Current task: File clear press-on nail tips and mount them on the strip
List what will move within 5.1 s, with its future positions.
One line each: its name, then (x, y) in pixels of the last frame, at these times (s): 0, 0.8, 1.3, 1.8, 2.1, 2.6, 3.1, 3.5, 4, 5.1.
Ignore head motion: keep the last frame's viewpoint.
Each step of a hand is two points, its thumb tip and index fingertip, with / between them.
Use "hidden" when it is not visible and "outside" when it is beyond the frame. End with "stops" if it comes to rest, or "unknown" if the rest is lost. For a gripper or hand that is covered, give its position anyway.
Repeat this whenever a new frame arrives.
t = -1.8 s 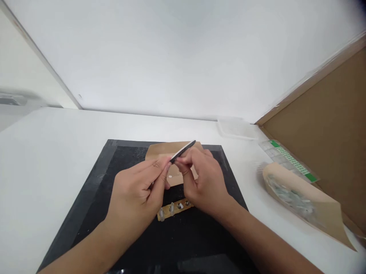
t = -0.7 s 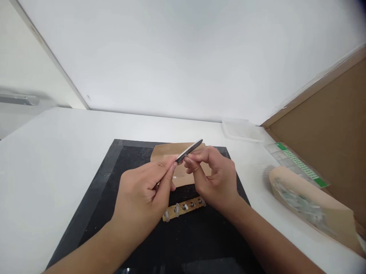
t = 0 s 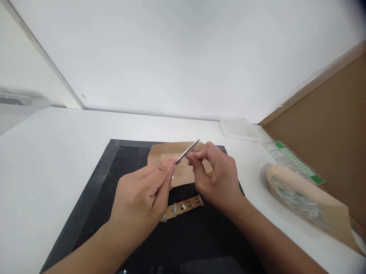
black nail file: (180, 159) (181, 157) (135, 147) (142, 149) stops
clear press-on nail tip: (188, 155) (188, 158) (192, 163) (186, 167) (183, 170) (183, 173) (182, 176) (182, 175) (188, 172) (192, 161)
left hand: (171, 171)/(181, 165) (170, 167)/(177, 161) (136, 147)/(140, 144) (166, 159)/(169, 158) (179, 175)/(185, 172) (177, 172)/(183, 175) (170, 177)/(180, 177) (172, 178)/(177, 176) (163, 170)/(173, 167) (166, 165)/(169, 165)
right hand: (190, 158)/(193, 167) (189, 161)/(195, 167) (194, 169)/(198, 171) (188, 172)/(193, 176) (186, 174)/(190, 178) (184, 178)/(195, 185) (184, 182)/(196, 189) (185, 179)/(195, 187) (188, 178)/(200, 182) (193, 168)/(201, 169)

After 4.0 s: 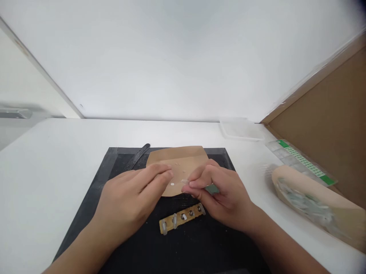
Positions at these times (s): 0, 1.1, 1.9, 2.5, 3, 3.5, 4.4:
clear press-on nail tip: (185, 181) (190, 169) (185, 176) (184, 181) (184, 180) (187, 191) (182, 194)
left hand: (160, 179)/(170, 176) (163, 173)/(167, 173) (168, 183)/(183, 169) (169, 179)/(179, 169) (167, 178)/(182, 170) (179, 193)/(189, 190) (179, 193)/(177, 176)
right hand: (186, 188)/(198, 192) (191, 176)/(199, 177) (186, 182)/(195, 186) (184, 188)/(195, 191) (183, 187)/(195, 192) (179, 197)/(193, 202) (177, 207)/(183, 190)

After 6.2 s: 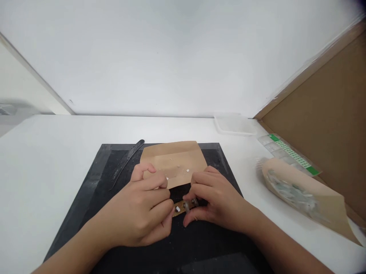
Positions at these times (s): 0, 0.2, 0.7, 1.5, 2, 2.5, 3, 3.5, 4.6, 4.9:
left hand: (170, 204)/(163, 214) (172, 206)/(165, 214) (177, 209)/(185, 205) (188, 213)/(185, 209) (192, 209)/(189, 215) (186, 214)/(194, 214) (187, 210)/(193, 211) (188, 208)/(187, 207) (187, 210)/(172, 208) (185, 208)/(172, 208)
right hand: (183, 229)/(190, 200) (182, 228)/(190, 200) (181, 217)/(190, 201) (193, 226)/(197, 186) (234, 240)/(202, 188) (232, 233)/(203, 192) (225, 219)/(200, 191) (200, 198)/(199, 190) (193, 213)/(189, 213) (188, 219)/(189, 205)

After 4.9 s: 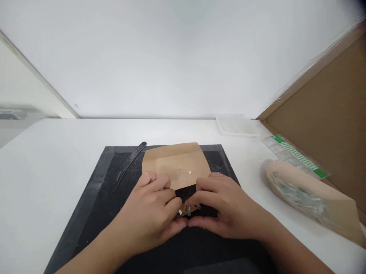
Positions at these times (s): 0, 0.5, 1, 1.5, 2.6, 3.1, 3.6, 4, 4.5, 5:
left hand: (187, 212)/(174, 211) (187, 212)/(177, 209) (187, 211)/(182, 210) (189, 212)/(188, 211) (193, 221)/(196, 214) (189, 210)/(183, 214) (187, 207)/(181, 217) (187, 208)/(181, 215) (186, 207)/(182, 211) (184, 206)/(183, 210)
right hand: (190, 223)/(191, 208) (188, 218)/(193, 204) (189, 221)/(195, 207) (190, 225)/(196, 210) (200, 212)/(199, 198) (195, 212)/(196, 208) (195, 208)/(200, 218) (196, 215)/(196, 218) (195, 217)/(195, 216) (200, 215)/(197, 211)

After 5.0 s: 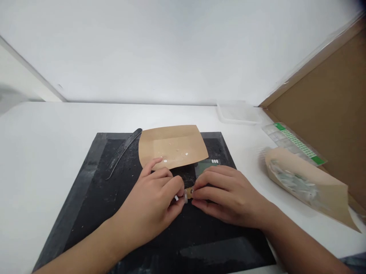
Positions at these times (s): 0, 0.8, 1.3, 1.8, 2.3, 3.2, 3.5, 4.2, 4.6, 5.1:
right hand: (197, 200)/(195, 197) (201, 195)/(198, 195) (201, 195)/(199, 195) (201, 195)/(201, 196) (201, 194)/(201, 196) (201, 195)/(201, 195) (201, 195)/(201, 196) (199, 196)/(197, 189) stops

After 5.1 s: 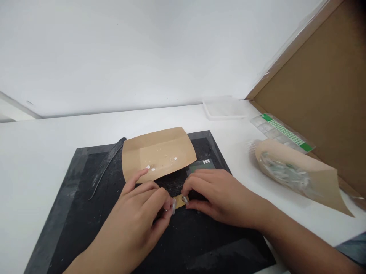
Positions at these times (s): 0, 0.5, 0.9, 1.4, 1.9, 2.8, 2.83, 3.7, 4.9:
left hand: (166, 202)/(167, 211) (169, 201)/(170, 208) (169, 200)/(169, 207) (169, 202)/(173, 203) (174, 204)/(178, 205) (172, 201)/(175, 196) (171, 201)/(175, 194) (167, 201)/(171, 196) (167, 199)/(167, 203)
right hand: (190, 203)/(187, 198) (190, 204)/(188, 198) (190, 204)/(188, 197) (190, 204)/(188, 198) (189, 205)/(187, 198) (188, 212)/(187, 197) (187, 214)/(186, 197) (176, 212)/(174, 203) (178, 208)/(182, 217)

